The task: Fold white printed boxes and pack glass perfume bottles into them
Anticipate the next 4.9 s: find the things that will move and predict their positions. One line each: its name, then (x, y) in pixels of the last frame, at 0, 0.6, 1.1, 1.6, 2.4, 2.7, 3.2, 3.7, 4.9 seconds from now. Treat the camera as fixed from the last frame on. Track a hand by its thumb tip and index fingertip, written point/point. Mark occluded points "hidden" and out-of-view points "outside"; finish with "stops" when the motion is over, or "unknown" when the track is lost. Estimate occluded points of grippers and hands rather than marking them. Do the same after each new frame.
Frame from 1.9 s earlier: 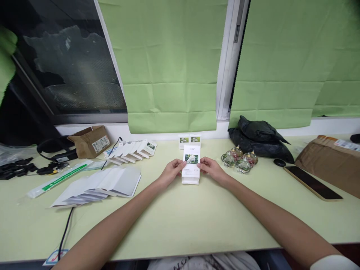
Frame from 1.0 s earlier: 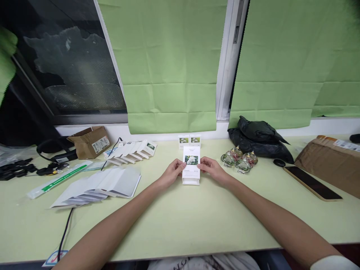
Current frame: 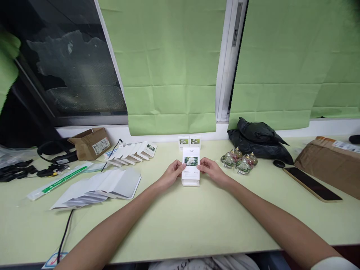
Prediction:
left hand: (187, 164)/(183, 169) (185, 165)/(182, 161) (185, 168)/(187, 163) (187, 179)/(191, 170) (186, 174)/(190, 170) (186, 174)/(189, 170) (180, 176)/(190, 169) (187, 175)/(191, 169) (183, 167)/(184, 162)
right hand: (198, 166)/(200, 167) (198, 167)/(199, 162) (199, 168)/(198, 165) (196, 179)/(194, 169) (197, 177)/(196, 172) (197, 175)/(195, 178) (197, 175)/(194, 176) (197, 174)/(194, 175) (198, 167)/(196, 162)

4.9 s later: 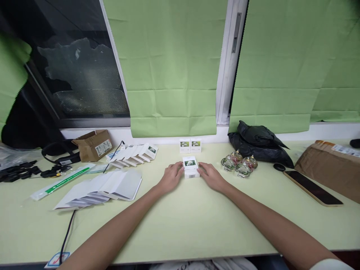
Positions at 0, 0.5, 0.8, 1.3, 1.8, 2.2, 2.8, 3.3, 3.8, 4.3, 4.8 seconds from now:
left hand: (184, 169)/(185, 164) (185, 169)/(183, 157) (185, 168)/(179, 153) (185, 169)/(186, 158) (184, 167)/(183, 164) (187, 170)/(184, 157) (184, 167)/(184, 162) (182, 167)/(187, 163) (184, 165)/(185, 166) (185, 165)/(187, 164) (184, 166)/(184, 154)
right hand: (199, 169)/(197, 164) (199, 170)/(197, 161) (200, 168)/(198, 158) (199, 170)/(197, 158) (203, 164)/(200, 164) (199, 168)/(198, 166) (201, 165)/(198, 164) (204, 164)/(198, 163) (201, 164)/(198, 160) (199, 162)/(197, 163) (196, 171)/(205, 151)

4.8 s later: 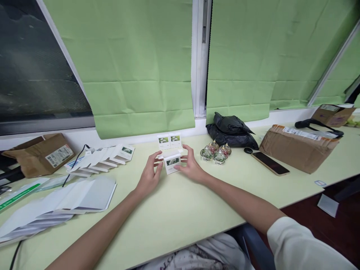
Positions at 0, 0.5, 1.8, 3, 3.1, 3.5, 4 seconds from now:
white box with green flower print: (173, 162) (180, 156) (183, 153) stops
white box with green flower print: (124, 152) (124, 152) (122, 154) (168, 164) stops
left hand: (162, 164)/(161, 152) (167, 173)/(162, 158) (126, 168)/(128, 163) (159, 167)/(162, 163) (159, 167)/(163, 163) (158, 175)/(167, 162) (160, 177)/(167, 164)
right hand: (175, 167)/(183, 146) (184, 158)/(184, 154) (186, 161)/(188, 161) (178, 170)/(176, 166) (178, 171)/(175, 165) (178, 171)/(175, 158) (178, 173)/(173, 166)

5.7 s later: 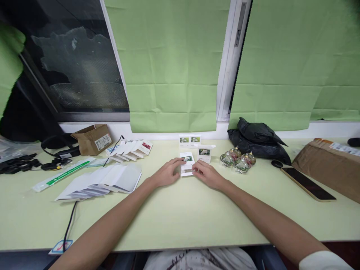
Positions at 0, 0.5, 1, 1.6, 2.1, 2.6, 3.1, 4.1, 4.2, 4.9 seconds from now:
white box with green flower print: (187, 164) (186, 162) (187, 162) (187, 162) (187, 161) (186, 161) (187, 162) (182, 153) stops
left hand: (176, 173)/(187, 163) (185, 174)/(186, 165) (184, 171)/(186, 165) (184, 169)/(187, 164) (183, 166)/(179, 155) (184, 164)/(178, 150) (183, 165)/(176, 155) (177, 159)/(176, 150) (177, 159)/(176, 150) (173, 161)/(174, 150)
right hand: (195, 172)/(193, 172) (195, 171)/(190, 172) (195, 170)/(191, 161) (194, 168)/(191, 166) (193, 170)/(192, 160) (194, 167)/(194, 153) (195, 167)/(195, 159) (196, 169)/(194, 163) (196, 169)/(194, 163) (199, 168)/(198, 168)

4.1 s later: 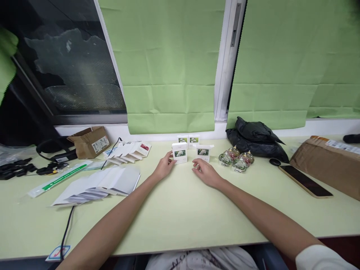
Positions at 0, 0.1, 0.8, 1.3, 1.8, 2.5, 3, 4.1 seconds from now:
plain white cardboard insert: (126, 181) (126, 181) (126, 181) (127, 180) (141, 179) (187, 184) (191, 177) (188, 170)
left hand: (176, 160)/(175, 151) (175, 160)/(175, 151) (172, 162)/(172, 151) (152, 171)/(151, 166) (167, 164)/(167, 165) (184, 172)/(181, 168) (187, 170)/(183, 160) (181, 162)/(179, 159)
right hand: (194, 169)/(192, 164) (194, 170)/(192, 164) (198, 168)/(197, 168) (197, 170)/(196, 169) (197, 170)/(197, 169) (193, 173)/(194, 173) (196, 167)/(196, 164) (196, 182)/(190, 167)

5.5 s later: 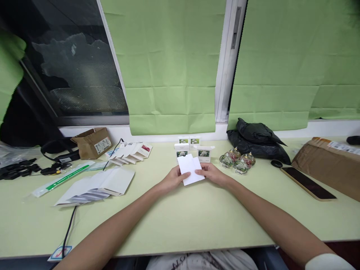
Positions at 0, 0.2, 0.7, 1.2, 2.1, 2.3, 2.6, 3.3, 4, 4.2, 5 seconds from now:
white box with green flower print: (182, 151) (182, 151) (182, 151) (182, 151) (182, 151) (182, 151) (182, 151) (182, 151) (182, 151) (182, 155) (186, 165)
plain white cardboard insert: (191, 170) (191, 170) (192, 169) (190, 168) (192, 168) (193, 168) (193, 167) (194, 166) (193, 166) (193, 165) (194, 163)
left hand: (191, 173)/(192, 167) (191, 173)/(192, 169) (188, 166)/(189, 177) (187, 170)/(188, 173) (190, 171)/(192, 171) (189, 169)/(191, 172) (188, 169)/(191, 167) (185, 168)/(187, 165) (179, 160)/(171, 148) (178, 159)/(175, 152) (175, 165)/(182, 156)
right hand: (196, 172)/(193, 172) (196, 172)/(192, 171) (197, 168)/(195, 173) (196, 169)/(195, 172) (196, 170)/(197, 172) (196, 169)/(196, 170) (196, 169)/(195, 168) (198, 165)/(202, 166) (199, 166)/(196, 166) (198, 167)/(196, 166) (201, 165)/(199, 162)

